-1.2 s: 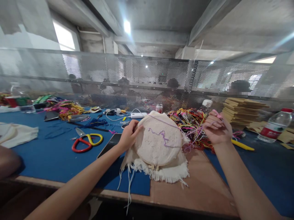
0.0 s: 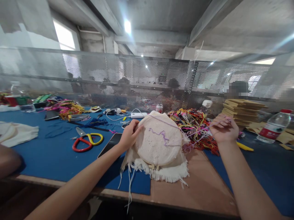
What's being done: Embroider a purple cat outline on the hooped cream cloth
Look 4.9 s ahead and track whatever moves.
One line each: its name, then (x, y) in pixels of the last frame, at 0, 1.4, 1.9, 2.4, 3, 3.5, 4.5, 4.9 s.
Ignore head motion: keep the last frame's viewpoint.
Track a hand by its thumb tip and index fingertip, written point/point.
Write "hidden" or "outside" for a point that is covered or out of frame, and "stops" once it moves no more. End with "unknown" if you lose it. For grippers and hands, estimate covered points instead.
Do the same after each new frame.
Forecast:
embroidery hoop with cream cloth: (158, 141) (164, 150) stops
pink punch needle: (226, 120) (185, 123) (183, 122) (174, 126) (176, 127) (173, 128) stops
purple yarn strand: (180, 128) (193, 119) (194, 113) (189, 104) (190, 118) (188, 113) (186, 121) (186, 122)
left hand: (142, 126)/(141, 126) (188, 120)/(187, 122) (195, 112)/(193, 115) (194, 97)/(189, 99) (188, 124)/(184, 126) (197, 106)/(193, 110) (182, 128)/(185, 119) (181, 122)/(186, 116)
right hand: (226, 118)/(229, 120) (181, 121)/(180, 128) (180, 121)/(179, 129) (168, 130)/(169, 136) (172, 126)/(171, 133) (166, 133)/(165, 137) (165, 132)/(165, 138) (166, 131)/(164, 135)

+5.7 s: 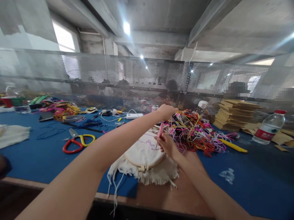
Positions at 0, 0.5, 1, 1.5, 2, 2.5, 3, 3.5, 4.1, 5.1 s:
embroidery hoop with cream cloth: (145, 152) (145, 152) (145, 152) (145, 152) (144, 151) (140, 147) (138, 143) stops
pink punch needle: (160, 131) (159, 133) (162, 133) (161, 136) (161, 137) (161, 135) (167, 138) (164, 146) (169, 136) (168, 135)
purple yarn strand: (169, 120) (170, 117) (170, 116) (163, 121) (146, 130) (146, 130) (150, 126) (154, 127) stops
left hand: (170, 115)/(176, 112) (172, 112)/(177, 110) (173, 114)/(177, 109) (170, 114)/(169, 112) (133, 138)/(127, 144) (133, 131)/(132, 135) (132, 128)/(133, 132) stops
right hand: (155, 137)/(159, 142) (153, 139)/(158, 143) (154, 138)/(153, 138) (155, 145)/(155, 138) (156, 146)/(156, 144) (155, 145)/(156, 142) (160, 146)/(159, 145) (159, 150)/(157, 149) (162, 142)/(161, 143) (161, 141)/(161, 140)

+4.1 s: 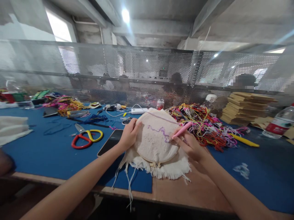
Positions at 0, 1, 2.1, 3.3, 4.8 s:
pink punch needle: (182, 131) (181, 129) (171, 144) (176, 132) (177, 131)
purple yarn strand: (167, 120) (169, 120) (171, 125) (170, 124) (169, 123)
right hand: (174, 137)/(173, 138) (173, 136)/(174, 134) (165, 145)/(165, 144) (168, 139)/(170, 140) (171, 136)/(170, 136)

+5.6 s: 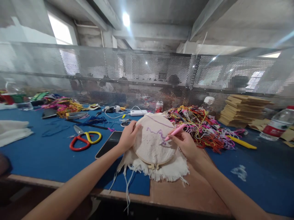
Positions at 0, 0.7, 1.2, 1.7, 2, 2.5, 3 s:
pink punch needle: (175, 132) (175, 132) (176, 132) (167, 143) (172, 136) stops
right hand: (169, 136)/(169, 135) (169, 135)/(169, 136) (170, 134)/(169, 136) (159, 146)/(160, 147) (165, 137)/(164, 139) (168, 135)/(168, 137) (165, 138)/(165, 140)

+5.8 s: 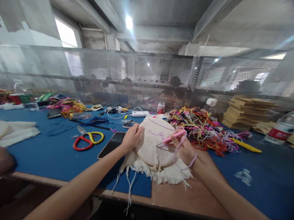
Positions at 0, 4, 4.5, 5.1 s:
pink punch needle: (174, 136) hidden (171, 142) (167, 142)

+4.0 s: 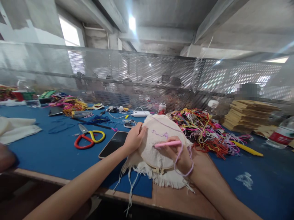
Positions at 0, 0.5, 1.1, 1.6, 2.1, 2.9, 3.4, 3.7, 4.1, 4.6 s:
pink punch needle: hidden (173, 143) (169, 142) (170, 142) (175, 140) (173, 139) (173, 139) (163, 144) (170, 140) (174, 139)
purple yarn strand: hidden (180, 160) (178, 159) (181, 159) (186, 158) (189, 155) (190, 155) (184, 156) (190, 152) (193, 151)

